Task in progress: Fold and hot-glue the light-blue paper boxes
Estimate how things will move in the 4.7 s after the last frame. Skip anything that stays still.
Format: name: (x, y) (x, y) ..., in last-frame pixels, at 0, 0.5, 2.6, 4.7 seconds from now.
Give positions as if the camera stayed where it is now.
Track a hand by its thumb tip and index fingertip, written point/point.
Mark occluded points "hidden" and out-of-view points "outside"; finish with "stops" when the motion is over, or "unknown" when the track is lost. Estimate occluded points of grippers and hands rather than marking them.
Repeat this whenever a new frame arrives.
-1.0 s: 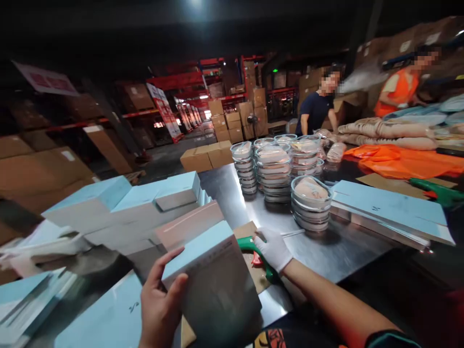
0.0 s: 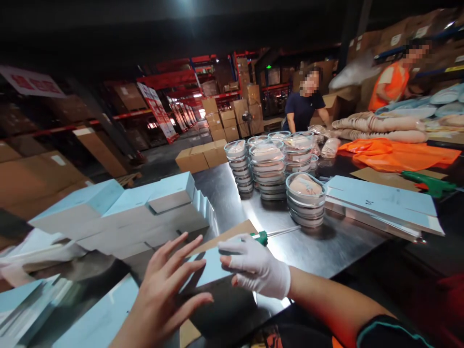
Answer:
green hot glue gun: (261, 238) (261, 238) (261, 238) (258, 224)
light-blue paper box: (218, 285) (173, 232) (217, 274) (208, 266)
left hand: (212, 287)/(211, 264) (152, 260)/(109, 247) (203, 285)/(189, 264) (201, 268)/(192, 256)
right hand: (228, 294)/(213, 262) (306, 198)/(306, 190) (234, 247)/(231, 231) (241, 243)/(247, 247)

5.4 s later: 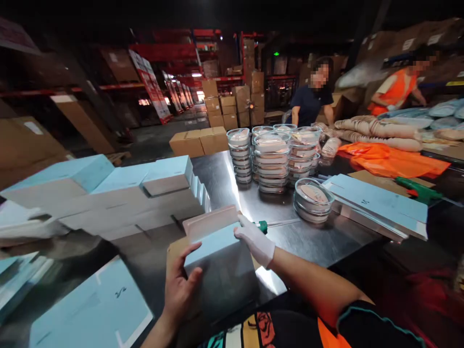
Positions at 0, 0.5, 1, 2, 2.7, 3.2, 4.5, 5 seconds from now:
light-blue paper box: (220, 263) (214, 260) (204, 273) (205, 275) (206, 275) (213, 271) (221, 230) (112, 158)
left hand: (197, 261)/(195, 245) (205, 278)/(202, 264) (201, 302)/(203, 263) (159, 304)/(159, 302) (74, 300)/(98, 313) (206, 307)/(206, 275) (198, 251)/(198, 240) (89, 165)/(103, 171)
right hand: (232, 226)/(226, 221) (237, 260)/(234, 250) (231, 269)/(219, 269) (232, 269)/(214, 264) (232, 269)/(216, 265) (231, 279)/(225, 239) (247, 231)/(253, 208) (230, 258)/(227, 256)

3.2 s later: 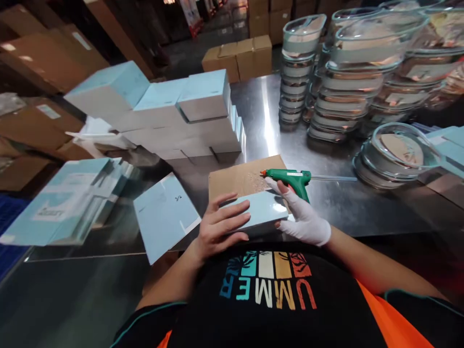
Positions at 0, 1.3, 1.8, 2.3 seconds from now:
light-blue paper box: (257, 213) (265, 174) (142, 58) (156, 75)
left hand: (249, 239)/(251, 214) (241, 189)/(239, 178) (127, 72)/(143, 85) (139, 86)/(153, 106)
right hand: (274, 224)/(274, 185) (297, 182)/(309, 156) (268, 201)/(264, 198) (269, 201)/(266, 199)

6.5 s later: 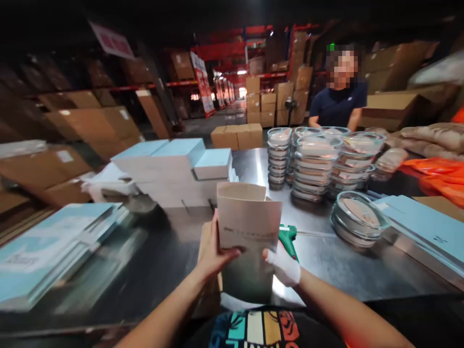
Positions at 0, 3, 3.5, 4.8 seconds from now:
light-blue paper box: (246, 242) (232, 253) (244, 253) hidden
left hand: (237, 247)/(221, 218) (214, 239)/(210, 223) (230, 251)/(225, 231) unknown
right hand: (261, 250)/(242, 230) (281, 220)/(282, 232) (260, 241)/(260, 214) (359, 227)/(358, 219)

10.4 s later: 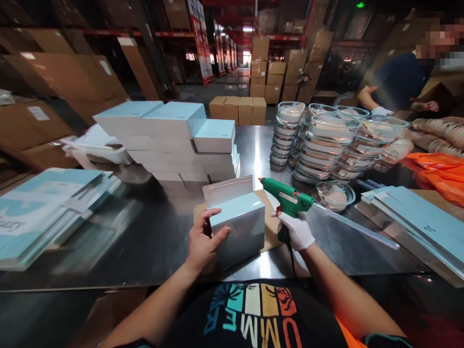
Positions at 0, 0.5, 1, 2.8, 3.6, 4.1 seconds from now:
green hot glue gun: (289, 197) (282, 206) stops
light-blue paper box: (236, 225) (232, 234) (232, 240) (249, 217) (238, 105) hidden
left hand: (230, 225)/(219, 212) (217, 224)/(213, 211) (217, 244)/(215, 229) (213, 216)/(209, 208) (217, 129)/(217, 134) unknown

